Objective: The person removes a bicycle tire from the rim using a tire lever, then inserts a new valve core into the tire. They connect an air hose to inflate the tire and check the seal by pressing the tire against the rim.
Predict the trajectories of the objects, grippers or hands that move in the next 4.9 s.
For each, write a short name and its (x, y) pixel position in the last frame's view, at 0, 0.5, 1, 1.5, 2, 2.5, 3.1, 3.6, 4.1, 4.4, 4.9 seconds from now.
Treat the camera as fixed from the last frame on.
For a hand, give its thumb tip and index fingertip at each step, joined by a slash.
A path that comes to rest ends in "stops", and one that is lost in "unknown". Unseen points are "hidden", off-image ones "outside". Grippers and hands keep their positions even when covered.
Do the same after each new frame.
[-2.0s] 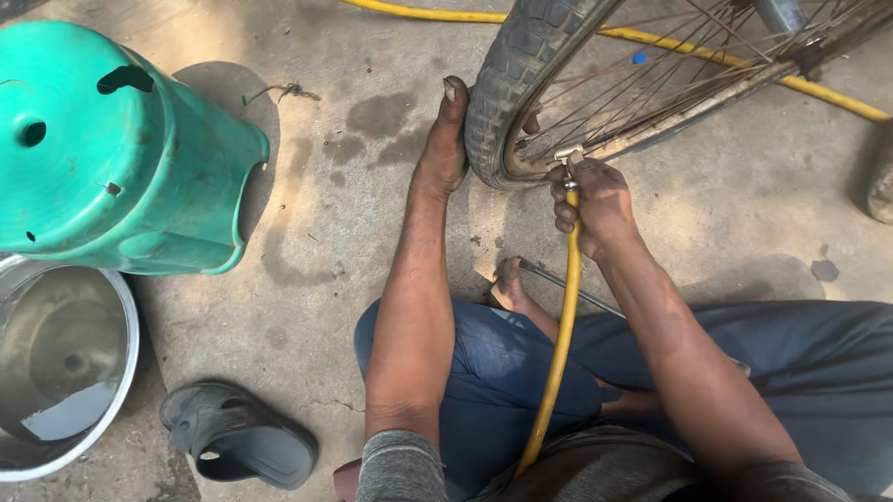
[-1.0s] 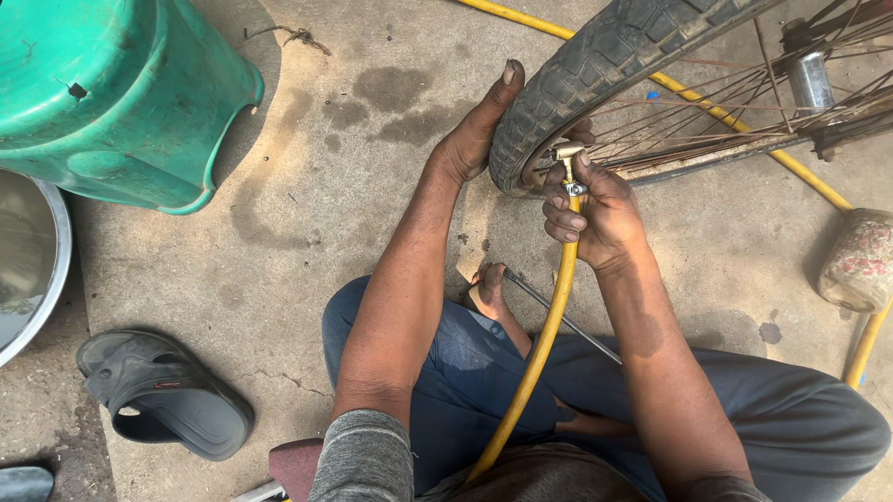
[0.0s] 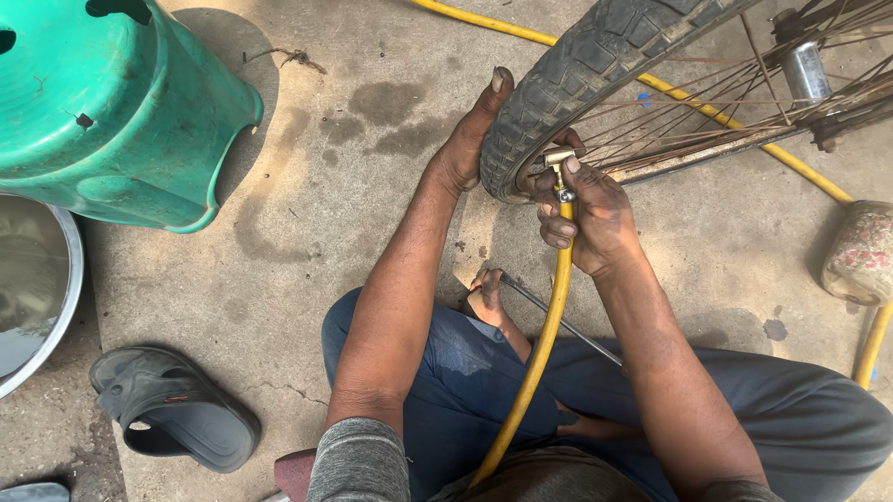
yellow air hose with brass chuck: (561, 282) (563, 284) (563, 285) (565, 284) (594, 281) (617, 283) (587, 319) (565, 323) stops
bicycle wheel with knobby tire: (667, 84) (671, 85) (670, 84) (672, 85) (681, 108) (679, 95) (774, 52) (761, 55) (698, 88) (619, 128) (611, 128)
left hand: (493, 76)/(569, 96) (493, 77)/(567, 93) (495, 76)/(569, 97) (495, 77)/(570, 97) (501, 79)/(578, 96) (494, 88)/(540, 93) (567, 183)/(526, 123) (570, 171)/(525, 137) (571, 175)/(532, 121) (551, 195)/(512, 133) (541, 208)/(496, 135)
right hand: (574, 158)/(552, 170) (576, 159)/(556, 154) (577, 160)/(556, 170) (576, 158)/(556, 179) (586, 159)/(560, 174) (589, 156)/(561, 182) (579, 237)/(573, 237) (749, 320)/(778, 305) (782, 370)/(744, 341) outside (872, 453)/(824, 458)

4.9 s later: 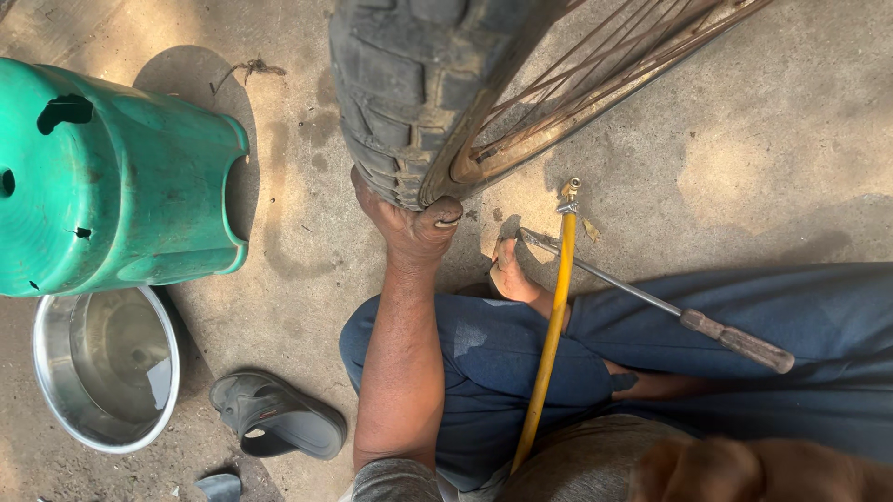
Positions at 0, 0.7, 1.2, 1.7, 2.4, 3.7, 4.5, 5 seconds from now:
bicycle wheel with knobby tire: (523, 77) (544, 66) (548, 65) (547, 62) outside (618, 5) hidden hidden
left hand: (451, 214)/(406, 134) (453, 220)/(430, 142) (455, 221)/(428, 145) (450, 222)/(425, 149) (373, 204)/(427, 114) (374, 135)/(435, 117) (392, 254)/(381, 238) (305, 446)/(290, 437)
right hand: (837, 490)/(754, 498) (559, 210)/(528, 215) (564, 208)/(532, 211) (555, 199)/(532, 208) (535, 238)/(518, 71) (495, 205)/(507, 162) unknown

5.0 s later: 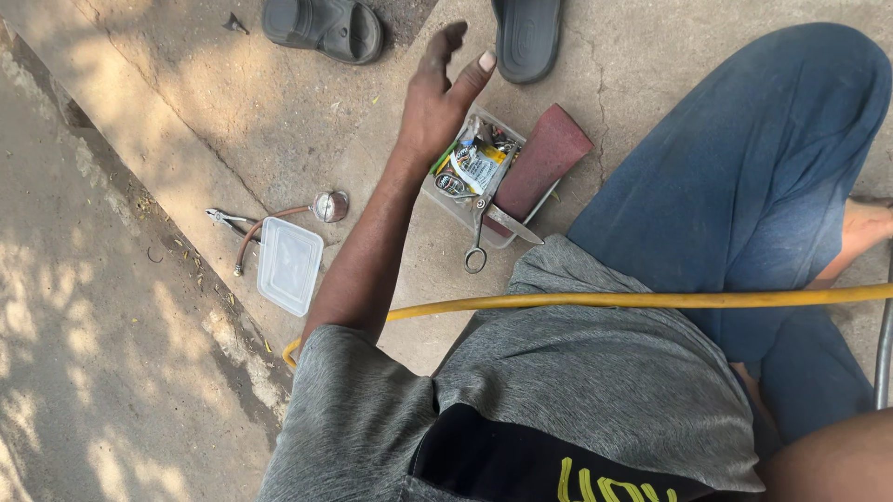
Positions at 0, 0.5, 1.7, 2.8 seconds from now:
long screwdriver with brown handle: (885, 356) (885, 356) outside outside
left hand: (499, 67)/(472, 36) (521, 132)/(503, 57) outside unknown

